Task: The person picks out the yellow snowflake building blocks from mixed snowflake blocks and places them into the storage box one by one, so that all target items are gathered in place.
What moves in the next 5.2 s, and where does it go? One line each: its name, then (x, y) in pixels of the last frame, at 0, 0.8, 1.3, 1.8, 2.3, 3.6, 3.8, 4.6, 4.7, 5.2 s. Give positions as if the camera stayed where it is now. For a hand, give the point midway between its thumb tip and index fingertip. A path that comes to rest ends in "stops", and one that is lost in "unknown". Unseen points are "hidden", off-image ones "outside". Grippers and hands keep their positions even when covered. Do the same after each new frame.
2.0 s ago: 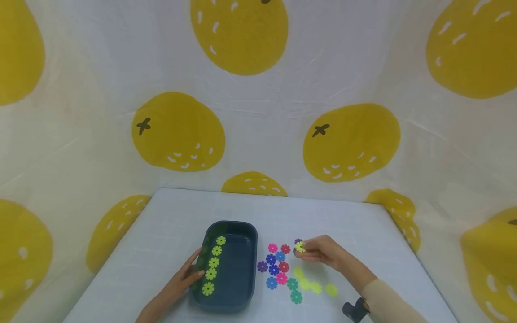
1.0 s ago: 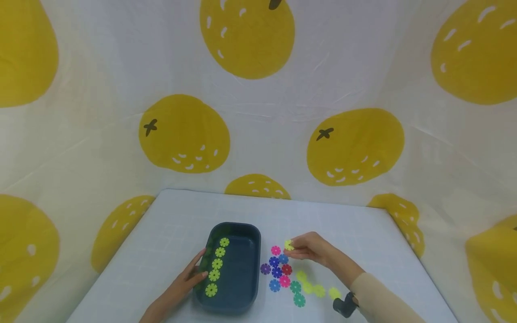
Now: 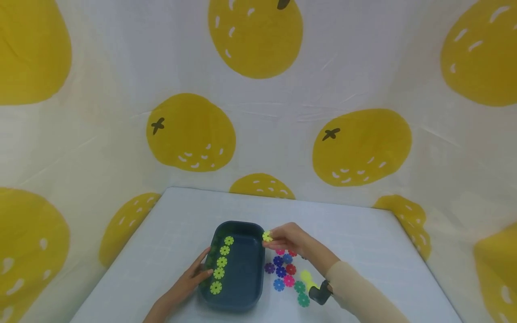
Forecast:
yellow snowflake block: (267, 236) (249, 232) (241, 230) (238, 230) (241, 235) (239, 241) stops
right hand: (266, 236) (248, 232) (241, 228) (238, 229) (242, 235) (247, 237) (249, 235) (293, 247) (302, 253) (314, 271)

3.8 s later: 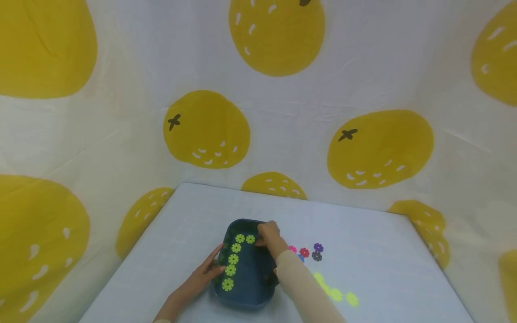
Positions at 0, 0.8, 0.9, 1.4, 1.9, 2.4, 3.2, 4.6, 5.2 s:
yellow snowflake block: (317, 278) (317, 278) (317, 278) (317, 278) (317, 278) (317, 278) (320, 277) (323, 257) (319, 248)
right hand: (261, 234) (306, 249) (315, 254) (327, 274) (320, 279) (317, 280) (319, 283) (323, 259) (319, 249)

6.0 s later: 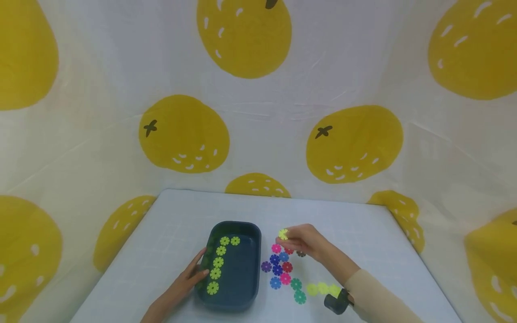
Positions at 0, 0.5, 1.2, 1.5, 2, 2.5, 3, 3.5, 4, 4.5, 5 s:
yellow snowflake block: (284, 234) (269, 230) (252, 232) (245, 231) (242, 232) (236, 237) (237, 244) (234, 249) (230, 250) stops
right hand: (281, 234) (267, 230) (251, 232) (245, 232) (242, 232) (238, 236) (237, 245) (236, 251) (242, 245) (270, 239) (327, 273)

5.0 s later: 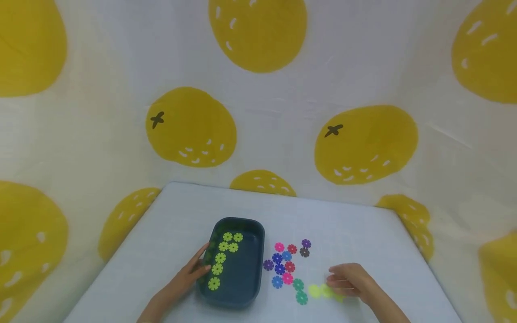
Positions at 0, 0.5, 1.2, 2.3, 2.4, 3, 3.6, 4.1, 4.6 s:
yellow snowflake block: (339, 294) (339, 294) (339, 294) (339, 294) (339, 294) (341, 295) (343, 285) (343, 277) (335, 270)
right hand: (331, 276) (340, 295) (338, 299) (338, 299) (338, 299) (338, 302) (339, 289) (344, 281) (336, 271)

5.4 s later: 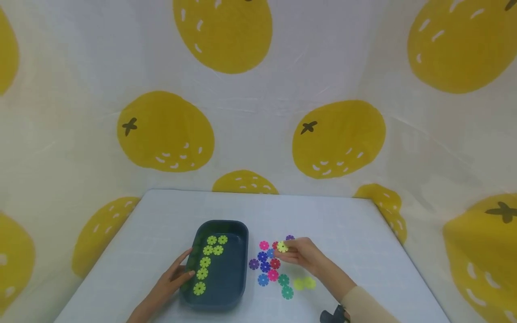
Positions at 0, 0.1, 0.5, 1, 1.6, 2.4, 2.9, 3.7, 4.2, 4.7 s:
yellow snowflake block: (283, 246) (277, 246) (258, 243) (233, 243) (221, 248) (220, 259) (215, 261) stops
right hand: (281, 245) (276, 244) (257, 243) (232, 242) (220, 248) (230, 249) (230, 249) (269, 256) (310, 278) (312, 282)

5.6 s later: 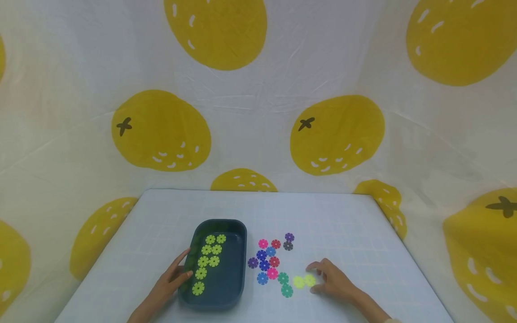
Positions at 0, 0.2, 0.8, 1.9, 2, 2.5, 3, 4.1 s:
yellow snowflake block: (309, 281) (309, 281) (312, 283) (316, 278) (315, 277) (314, 275) (309, 270) (286, 265)
right hand: (309, 284) (309, 285) (311, 287) (317, 280) (318, 280) (318, 276) (311, 271) (287, 267)

